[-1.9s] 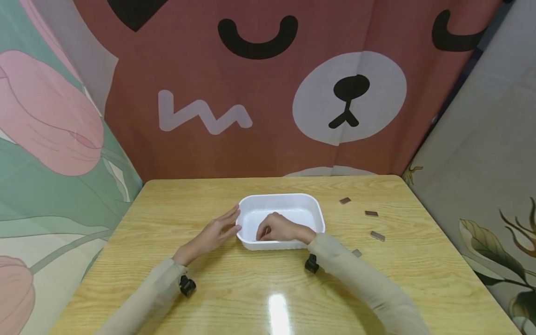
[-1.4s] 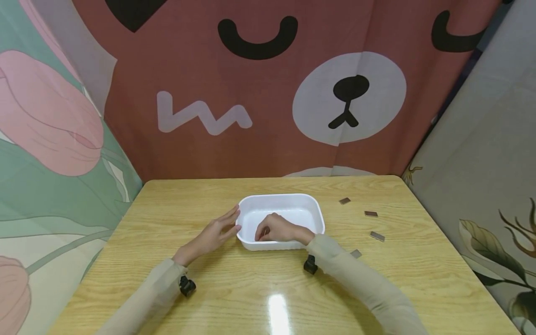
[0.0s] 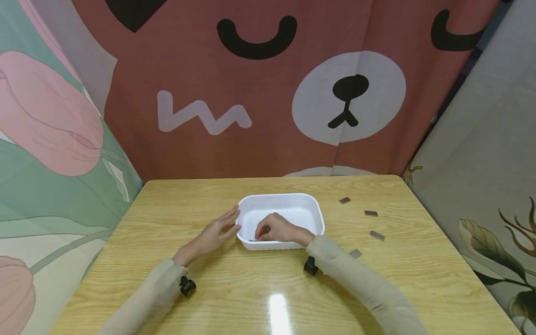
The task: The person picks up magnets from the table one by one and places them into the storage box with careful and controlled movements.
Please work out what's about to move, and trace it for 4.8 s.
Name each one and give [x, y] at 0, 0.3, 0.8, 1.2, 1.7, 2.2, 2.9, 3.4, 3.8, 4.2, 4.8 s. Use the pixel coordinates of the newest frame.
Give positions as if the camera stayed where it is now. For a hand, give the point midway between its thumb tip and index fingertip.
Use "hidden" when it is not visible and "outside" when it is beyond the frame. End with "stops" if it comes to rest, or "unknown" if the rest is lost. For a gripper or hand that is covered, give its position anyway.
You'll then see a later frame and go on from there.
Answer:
right hand: [258, 240] [258, 240] [258, 240] [258, 238] [259, 237] [261, 237] [265, 237] [267, 236] stops

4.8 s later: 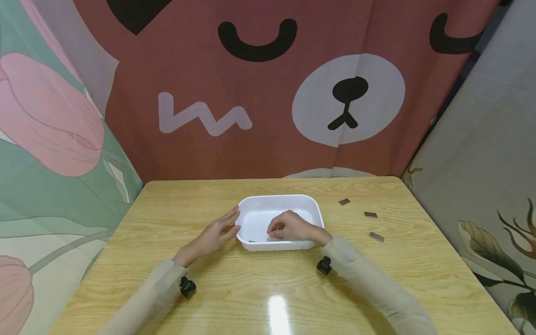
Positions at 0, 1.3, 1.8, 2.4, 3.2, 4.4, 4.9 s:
right hand: [271, 236] [276, 235] [279, 233] [284, 232] [287, 232] [294, 233] [298, 231]

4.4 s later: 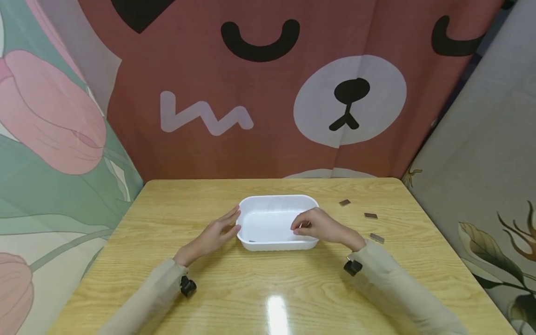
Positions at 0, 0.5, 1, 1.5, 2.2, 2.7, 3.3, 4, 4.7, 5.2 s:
right hand: [294, 233] [299, 231] [301, 232] [306, 232] [310, 231] [316, 230] [321, 230] [328, 230] [333, 233] [338, 237]

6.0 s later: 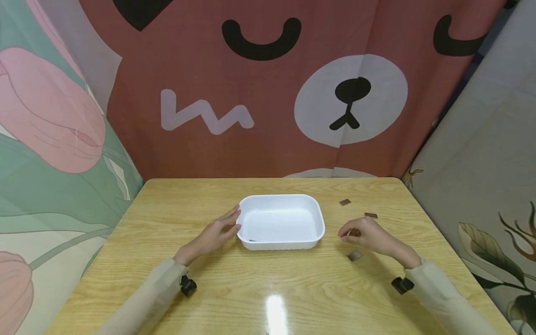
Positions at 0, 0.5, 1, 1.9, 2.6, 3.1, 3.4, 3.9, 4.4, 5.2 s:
right hand: [343, 239] [347, 241] [349, 245] [353, 257] [355, 257] stops

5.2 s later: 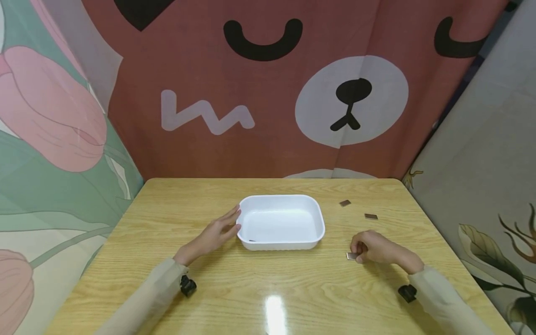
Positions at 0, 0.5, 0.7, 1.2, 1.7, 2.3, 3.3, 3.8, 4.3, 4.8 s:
small flat dark rectangular magnet: [352, 256] [352, 256] [352, 256] [352, 256] [350, 256] [350, 255] [348, 252] [347, 251] [346, 249] [345, 246]
right hand: [357, 258] [356, 258] [357, 258] [356, 258] [356, 257] [355, 255] [354, 252] [352, 249] stops

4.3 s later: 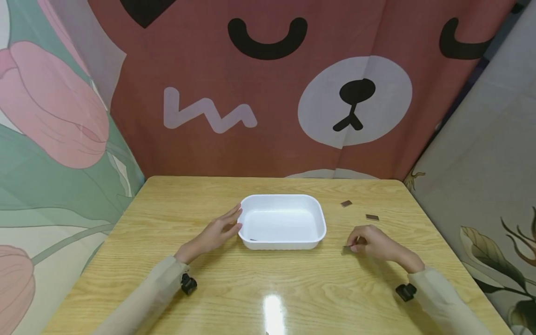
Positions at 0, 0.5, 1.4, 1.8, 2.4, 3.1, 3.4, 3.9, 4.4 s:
small flat dark rectangular magnet: [347, 249] [346, 246] [344, 243] [342, 241] [339, 238] [336, 233] [333, 231] [330, 228] [327, 228]
right hand: [351, 248] [352, 246] [349, 243] [347, 241] [343, 238] [340, 232] [337, 230] [334, 228] [332, 226]

